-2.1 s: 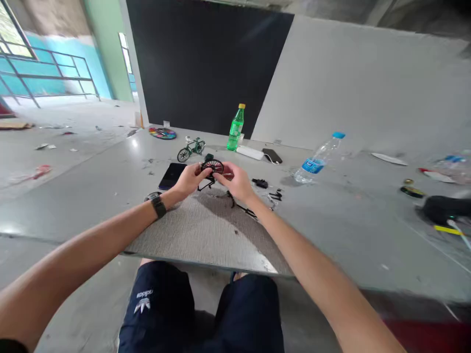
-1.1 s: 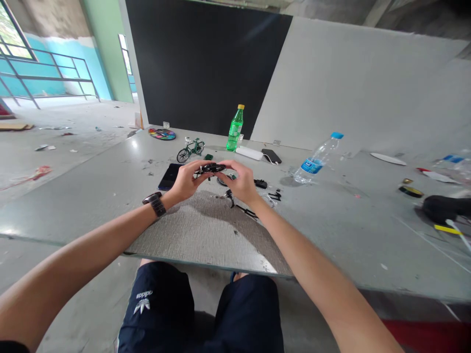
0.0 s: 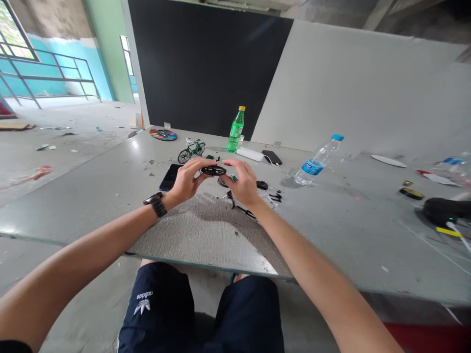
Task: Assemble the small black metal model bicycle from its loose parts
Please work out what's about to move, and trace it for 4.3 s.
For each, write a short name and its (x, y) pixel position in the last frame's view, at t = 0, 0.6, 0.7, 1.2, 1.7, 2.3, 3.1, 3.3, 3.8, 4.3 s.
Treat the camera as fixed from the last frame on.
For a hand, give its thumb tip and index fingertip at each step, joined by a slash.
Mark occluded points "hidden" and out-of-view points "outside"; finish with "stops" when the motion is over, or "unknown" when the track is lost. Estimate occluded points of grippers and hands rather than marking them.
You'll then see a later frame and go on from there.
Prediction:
small screwdriver: (222, 198) (222, 198) (222, 198) (222, 198) (222, 198) (226, 196) (235, 167) (233, 168) stops
right hand: (220, 173)/(221, 163) (220, 173)/(220, 165) (220, 172)/(220, 165) (230, 172)/(222, 163) (226, 169)/(222, 170) (233, 194)/(232, 195) (231, 167)/(227, 169) stops

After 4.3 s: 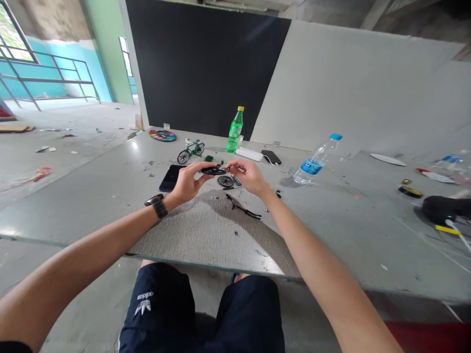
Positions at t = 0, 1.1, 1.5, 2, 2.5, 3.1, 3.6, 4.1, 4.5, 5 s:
small screwdriver: (231, 169) (232, 170) (232, 170) (232, 170) (235, 169) (233, 166) (230, 170) (225, 161) (230, 161) (236, 166)
right hand: (227, 166)/(224, 169) (226, 168)/(223, 170) (225, 168)/(223, 169) (226, 168)/(223, 169) (226, 167)/(223, 168) (224, 169)/(221, 166) (221, 171)/(220, 168) (231, 159)/(229, 158) (233, 156)/(231, 165) (232, 164)/(230, 170)

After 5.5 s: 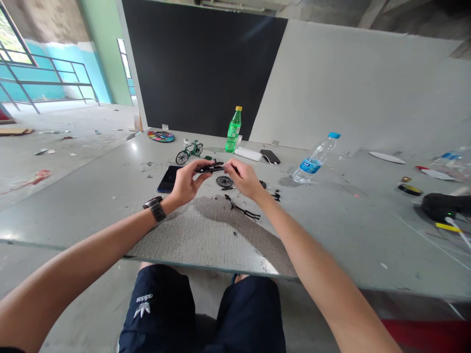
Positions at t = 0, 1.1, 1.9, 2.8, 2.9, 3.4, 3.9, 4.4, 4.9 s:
black model bicycle frame with wheel: (210, 169) (211, 169) (212, 170) (214, 174) stops
left hand: (212, 173)/(212, 163) (212, 173)/(213, 165) (213, 175)/(214, 165) (214, 178)/(217, 168) stops

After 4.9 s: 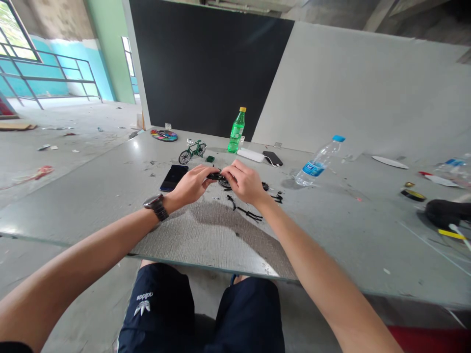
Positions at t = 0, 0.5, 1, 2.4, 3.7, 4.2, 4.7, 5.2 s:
small screwdriver: hidden hidden hidden (230, 173) hidden hidden hidden (230, 163)
left hand: (216, 179)/(220, 172) (214, 180)/(220, 174) (215, 180)/(221, 174) (213, 180)/(218, 173) (212, 182)/(217, 174) (215, 186)/(219, 181) (217, 182)/(220, 175) (214, 177)/(217, 170)
right hand: (224, 172)/(221, 175) (221, 177)/(221, 178) (220, 177)/(220, 179) (223, 172)/(225, 179) (221, 172)/(222, 178) (215, 179)/(218, 184) (223, 173)/(228, 179) (236, 159)/(237, 168)

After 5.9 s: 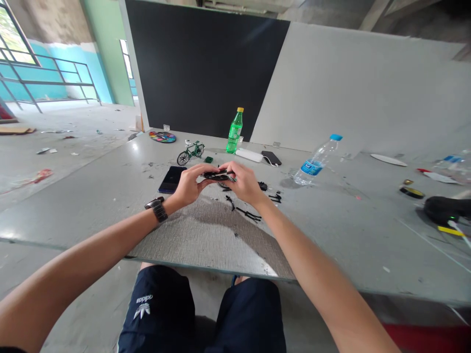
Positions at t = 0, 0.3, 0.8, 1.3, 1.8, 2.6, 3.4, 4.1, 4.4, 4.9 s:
left hand: (218, 179)/(219, 171) (217, 177)/(217, 170) (215, 176)/(214, 169) (215, 176)/(218, 166) (215, 174)/(216, 166) (213, 173)/(215, 168) (211, 175)/(217, 166) (212, 174)/(218, 164) (214, 175)/(219, 166) (209, 172)/(217, 166)
right hand: (221, 177)/(228, 178) (220, 176)/(231, 178) (220, 174)/(231, 177) (219, 174)/(231, 176) (220, 175)/(231, 177) (216, 175)/(226, 171) (218, 175)/(229, 177) (219, 175)/(232, 177) (218, 176)/(225, 173) (227, 176)/(238, 176)

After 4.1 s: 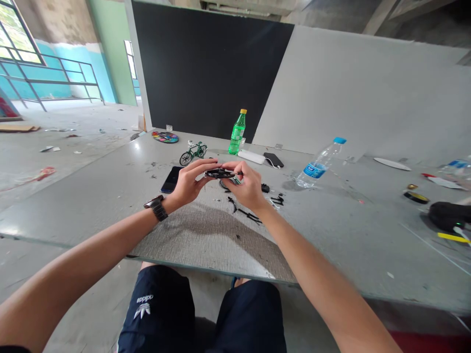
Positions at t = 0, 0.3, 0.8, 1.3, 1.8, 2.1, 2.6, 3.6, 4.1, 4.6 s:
small screwdriver: (236, 178) (234, 180) (237, 175) (239, 169) (242, 161) (246, 159) stops
left hand: (214, 175)/(221, 165) (217, 177)/(222, 168) (212, 174)/(219, 167) (213, 175)/(219, 168) (212, 175)/(218, 169) (213, 177)/(220, 172) (212, 180)/(220, 173) (218, 177)/(220, 180) (217, 179)/(221, 177) (215, 173)/(217, 175)
right hand: (222, 176)/(235, 179) (221, 177)/(228, 174) (230, 178)/(240, 178) (230, 171)/(240, 176) (228, 167)/(242, 173) (225, 170)/(245, 171) (225, 175)/(246, 172) (225, 176)/(243, 173) (224, 175)/(242, 174) (229, 166)/(242, 173)

